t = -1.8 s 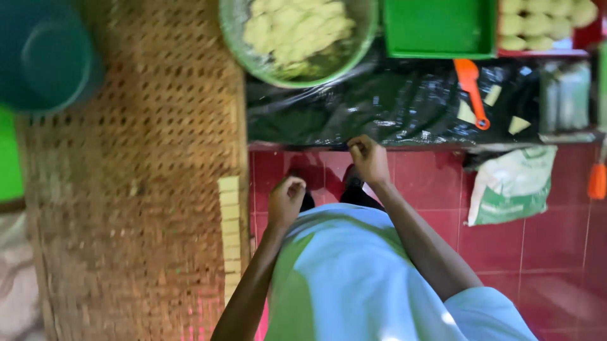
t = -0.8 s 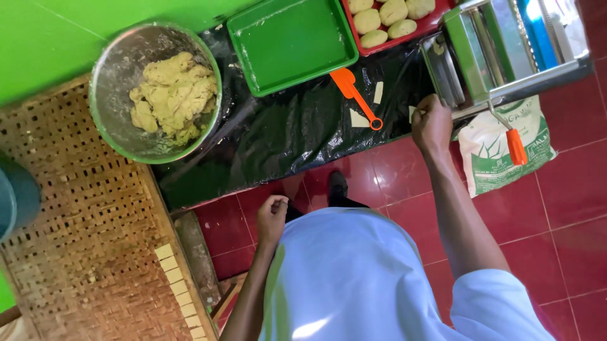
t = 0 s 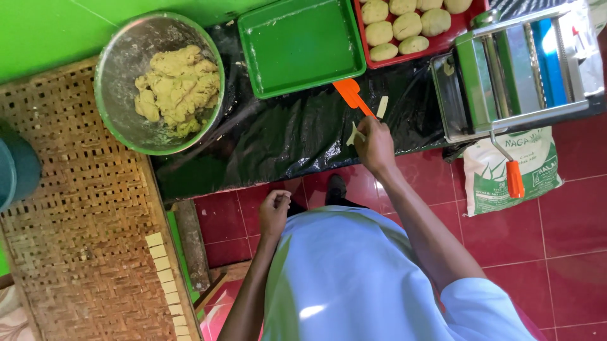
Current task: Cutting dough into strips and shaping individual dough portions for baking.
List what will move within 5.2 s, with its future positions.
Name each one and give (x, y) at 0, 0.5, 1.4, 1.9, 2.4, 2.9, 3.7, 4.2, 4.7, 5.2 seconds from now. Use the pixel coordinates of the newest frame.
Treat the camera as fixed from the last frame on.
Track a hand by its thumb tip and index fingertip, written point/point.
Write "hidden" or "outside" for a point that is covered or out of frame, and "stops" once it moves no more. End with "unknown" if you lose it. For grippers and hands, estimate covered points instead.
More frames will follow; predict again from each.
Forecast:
pale dough scrap: (356, 133) (378, 105) (350, 143) (300, 164) (282, 165) (277, 155) (288, 152) (297, 154) (298, 157) hidden
pale yellow dough portion: (383, 52) (383, 52) (383, 52) (383, 52) (383, 52) (383, 52) (383, 52) (371, 68) (375, 63) (306, 135)
left hand: (287, 195)/(289, 194) (287, 194)/(290, 193) (322, 160)/(318, 148) (286, 165)/(287, 166) (260, 162)/(265, 160) (261, 160)/(268, 157) (276, 146)/(282, 148) (288, 146)/(296, 145) (289, 148)/(297, 143) (294, 141)/(299, 130)
right hand: (362, 134)/(364, 126) (382, 110)/(385, 93) (352, 139)/(352, 139) (277, 185)/(283, 168) (262, 174)/(265, 171) (259, 166)/(264, 161) (354, 66)/(368, 51) (360, 73)/(374, 73) (365, 73)/(386, 50) (292, 153)/(306, 123)

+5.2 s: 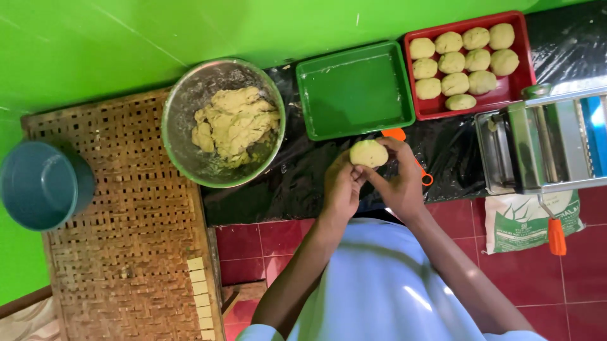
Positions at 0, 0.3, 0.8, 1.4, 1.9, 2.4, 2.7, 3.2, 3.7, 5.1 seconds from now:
pale yellow dough portion: (368, 153) (345, 171) (322, 184) (327, 180) (324, 184) (327, 184) (327, 179) (336, 175) (328, 168) (315, 165)
left hand: (355, 158)/(358, 148) (328, 156)/(331, 160) (305, 155)/(316, 169) (317, 151)/(319, 171) (314, 150)/(321, 154) (304, 151)/(321, 174) (316, 151)/(325, 171) (304, 153)/(317, 145) (310, 155)/(337, 145) (286, 150)/(322, 137)
right hand: (363, 169)/(381, 142) (340, 188)/(349, 162) (311, 199)/(307, 176) (329, 156)/(328, 176) (332, 157)/(322, 158) (346, 168)/(349, 137) (325, 172)/(317, 146) (340, 154)/(326, 172) (329, 157)/(323, 174) (312, 183)/(316, 153)

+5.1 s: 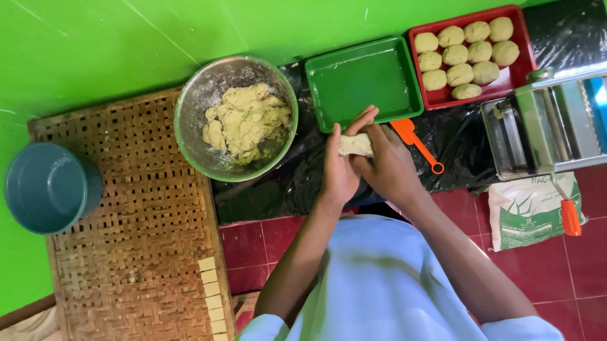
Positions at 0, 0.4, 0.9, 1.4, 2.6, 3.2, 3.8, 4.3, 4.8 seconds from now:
pale yellow dough portion: (356, 145) (360, 151) (367, 143) (374, 146) (376, 148) (376, 153) (388, 154) (388, 144) (383, 147)
left hand: (335, 125)/(371, 112) (353, 124)/(365, 119) (361, 125)/(354, 134) (364, 128)/(361, 138) (384, 134)/(381, 137) (390, 143)/(383, 144) (380, 140)/(378, 151) (364, 135)/(360, 148) (367, 141)/(371, 141)
right hand: (356, 162)/(361, 131) (358, 155)/(365, 133) (374, 135)/(371, 120) (385, 125)/(380, 138) (389, 159)/(395, 153) (394, 152)/(393, 149) (410, 133)/(394, 145) (416, 124)/(407, 146) (407, 128)/(401, 148)

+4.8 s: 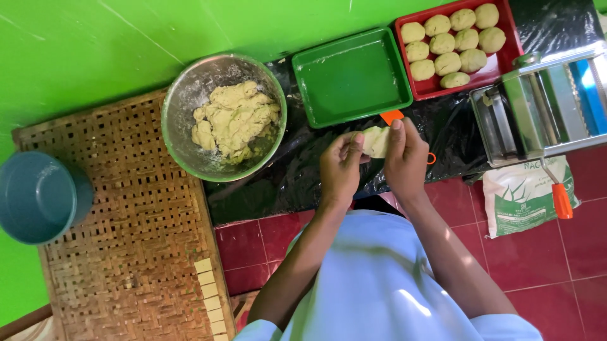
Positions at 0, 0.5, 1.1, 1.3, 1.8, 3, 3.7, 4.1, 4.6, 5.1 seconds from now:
pale yellow dough portion: (377, 142) (370, 140) (365, 146) (366, 144) (367, 151) (370, 143) (374, 148) (369, 140) (367, 144) (371, 148)
left hand: (360, 136)/(365, 136) (359, 130)/(363, 131) (375, 145)/(373, 135) (373, 139)/(373, 131) (375, 144)/(375, 143) (373, 154)/(371, 127) (367, 140)/(373, 145) (359, 129)/(365, 133) (378, 145)/(374, 140) (369, 137)/(375, 145)
right hand: (399, 121)/(394, 142) (394, 125)/(383, 136) (385, 129)/(383, 141) (388, 129)/(380, 130) (386, 136)/(395, 149) (380, 145)/(378, 133) (374, 152)/(373, 139) (393, 135)/(386, 144) stops

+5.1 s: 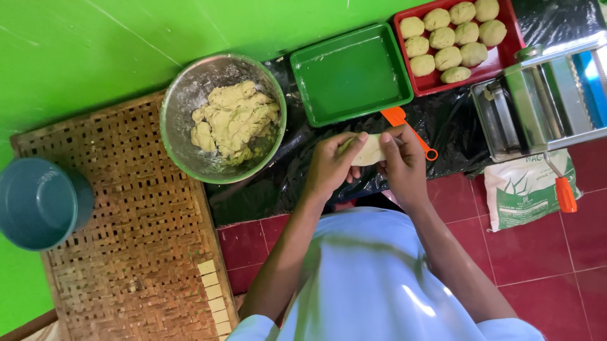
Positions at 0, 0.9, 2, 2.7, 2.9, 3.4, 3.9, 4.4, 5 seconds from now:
left hand: (364, 139)/(370, 147) (353, 147)/(356, 137) (356, 148)/(347, 141) (349, 138)/(354, 151) (354, 142)/(354, 153) (352, 132)/(363, 159) (371, 145)/(371, 138) (372, 152)/(367, 132) (376, 154)/(373, 134)
right hand: (387, 136)/(383, 144) (401, 127)/(392, 127) (366, 145)/(365, 137) (374, 141)/(368, 150) (374, 140)/(369, 152) (376, 134)/(380, 144) (397, 138)/(385, 146) (385, 153)/(385, 149) (393, 146)/(389, 153)

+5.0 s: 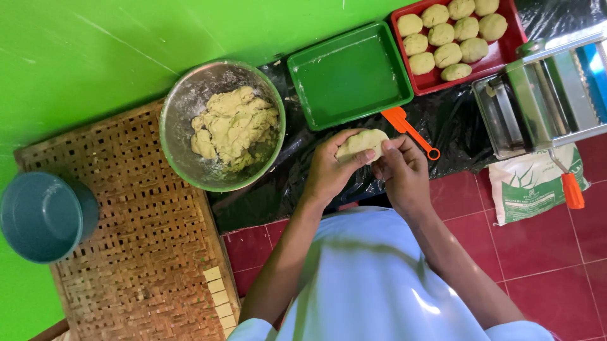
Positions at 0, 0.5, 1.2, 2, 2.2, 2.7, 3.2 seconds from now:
pale yellow dough portion: (363, 145) (358, 145) (368, 153) (363, 157) (366, 153) (364, 157) (361, 162)
left hand: (373, 153)/(369, 132) (368, 151)/(364, 135) (361, 143)/(368, 142) (345, 142)/(348, 154) (326, 142)/(355, 153) (346, 145)/(350, 158) (356, 147)/(362, 150)
right hand: (389, 144)/(386, 151) (381, 148)/(380, 146) (392, 137)/(386, 148) (366, 149)/(367, 155) (380, 142)/(375, 149) (372, 150)/(371, 158) (374, 150)/(370, 161)

